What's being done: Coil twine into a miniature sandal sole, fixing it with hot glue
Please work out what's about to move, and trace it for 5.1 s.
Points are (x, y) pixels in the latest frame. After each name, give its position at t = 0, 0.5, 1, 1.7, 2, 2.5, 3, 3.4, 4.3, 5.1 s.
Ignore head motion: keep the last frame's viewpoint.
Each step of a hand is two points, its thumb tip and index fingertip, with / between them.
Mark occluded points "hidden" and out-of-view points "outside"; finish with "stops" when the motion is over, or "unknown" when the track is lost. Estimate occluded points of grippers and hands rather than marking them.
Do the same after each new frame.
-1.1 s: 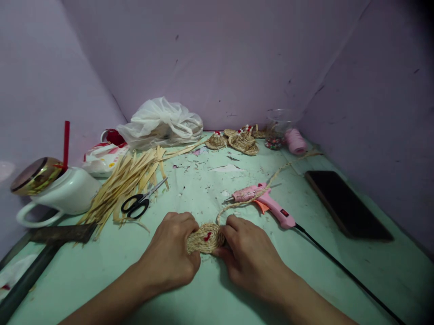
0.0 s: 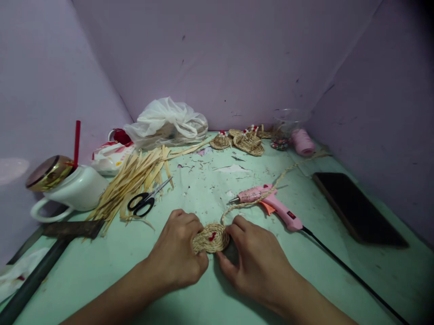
left hand: (197, 251)/(204, 243) (196, 250)/(205, 240) (196, 250)/(205, 240) (197, 252)/(204, 240) (198, 250)/(205, 237) (205, 249)/(206, 234) (176, 201)/(180, 199) (156, 192)/(155, 186) (202, 227)/(181, 264) (201, 226)/(205, 220)
right hand: (222, 251)/(225, 248) (248, 232)/(238, 234) (235, 241)/(225, 244) (235, 241)/(227, 245) (238, 234)/(235, 237) (237, 231)/(234, 238) (237, 233)/(233, 238) (239, 227)/(239, 238) (217, 237)/(226, 263) (217, 247)/(205, 245)

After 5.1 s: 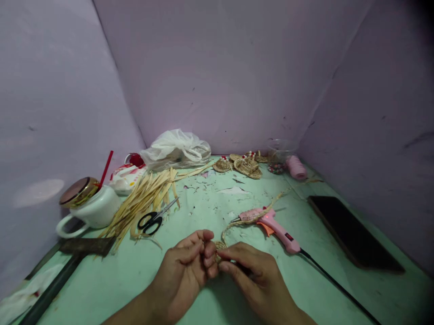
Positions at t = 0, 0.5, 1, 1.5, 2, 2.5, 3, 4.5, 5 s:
left hand: (208, 242)/(211, 237) (213, 258)/(218, 245) (203, 239)/(208, 235) (224, 261)/(225, 261) (214, 248)/(218, 261) (226, 262)/(225, 270) (230, 287)/(224, 311) (184, 154)/(182, 151) unknown
right hand: (222, 263)/(212, 260) (236, 271)/(226, 276) (248, 250)/(252, 274) (227, 271)/(219, 274) (251, 237)/(273, 269) (216, 297)/(248, 279) (219, 309)/(238, 284) unknown

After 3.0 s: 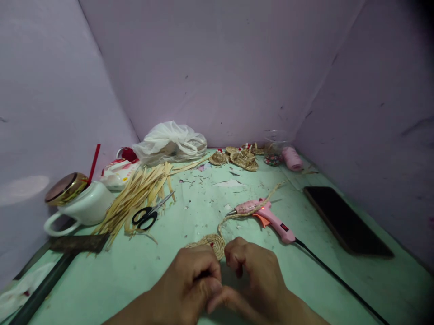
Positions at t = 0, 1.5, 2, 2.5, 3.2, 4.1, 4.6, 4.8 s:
left hand: (225, 280)/(219, 304) (179, 148)/(178, 144) unknown

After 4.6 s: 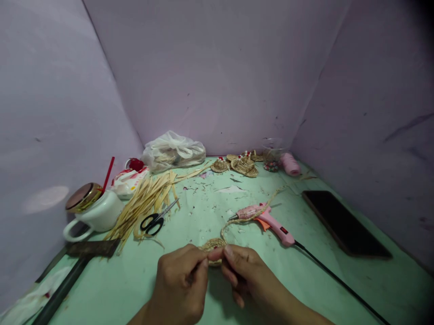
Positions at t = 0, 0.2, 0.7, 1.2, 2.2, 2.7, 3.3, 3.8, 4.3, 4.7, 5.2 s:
left hand: (207, 262)/(218, 263) (202, 262)/(203, 276) (191, 232)/(188, 246) (190, 224)/(187, 222) (212, 268)/(221, 279) (206, 247)/(202, 258) (220, 269)/(217, 278) (210, 252)/(211, 263) (185, 230)/(187, 226) (192, 245)/(194, 237) (207, 267)/(207, 250)
right hand: (222, 246)/(206, 262) (213, 269)/(195, 262) (240, 232)/(243, 247) (232, 243)/(243, 257) (217, 251)/(230, 277) (228, 242)/(227, 256) (218, 263)/(224, 277) (226, 249)/(224, 258) (244, 226)/(241, 225) (243, 225)/(241, 223) (245, 224)/(241, 221)

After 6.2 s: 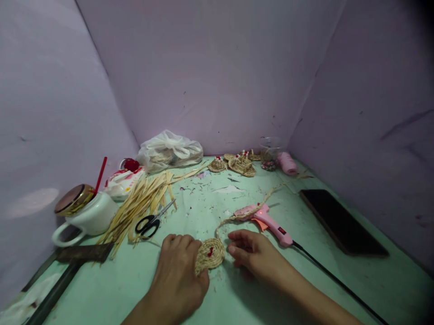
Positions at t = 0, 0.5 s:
left hand: (200, 267)/(205, 254) (199, 257)/(198, 248)

